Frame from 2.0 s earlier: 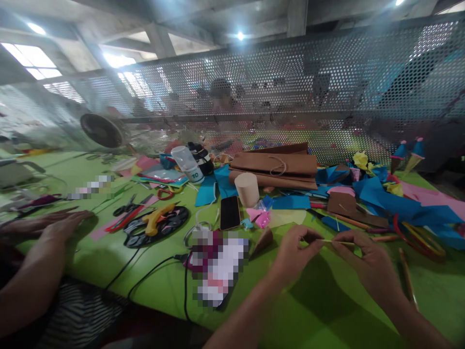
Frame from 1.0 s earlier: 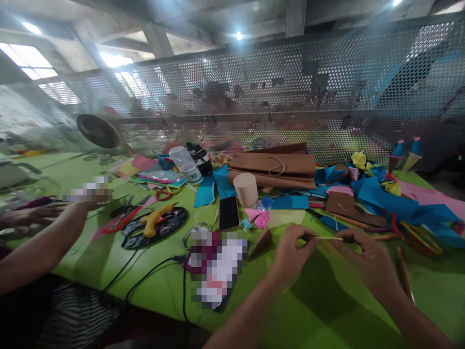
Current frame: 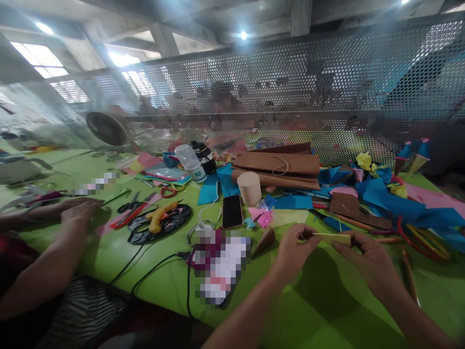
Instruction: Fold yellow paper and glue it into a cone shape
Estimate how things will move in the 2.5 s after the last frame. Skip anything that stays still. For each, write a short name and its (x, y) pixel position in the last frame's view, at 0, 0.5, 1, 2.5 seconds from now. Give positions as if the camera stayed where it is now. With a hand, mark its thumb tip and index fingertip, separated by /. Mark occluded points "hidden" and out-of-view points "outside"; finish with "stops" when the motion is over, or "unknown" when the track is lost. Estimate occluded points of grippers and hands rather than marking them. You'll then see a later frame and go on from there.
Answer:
left hand: (318, 237)/(318, 238) (324, 242)/(325, 240) (325, 241)/(325, 242) (329, 240)/(319, 239)

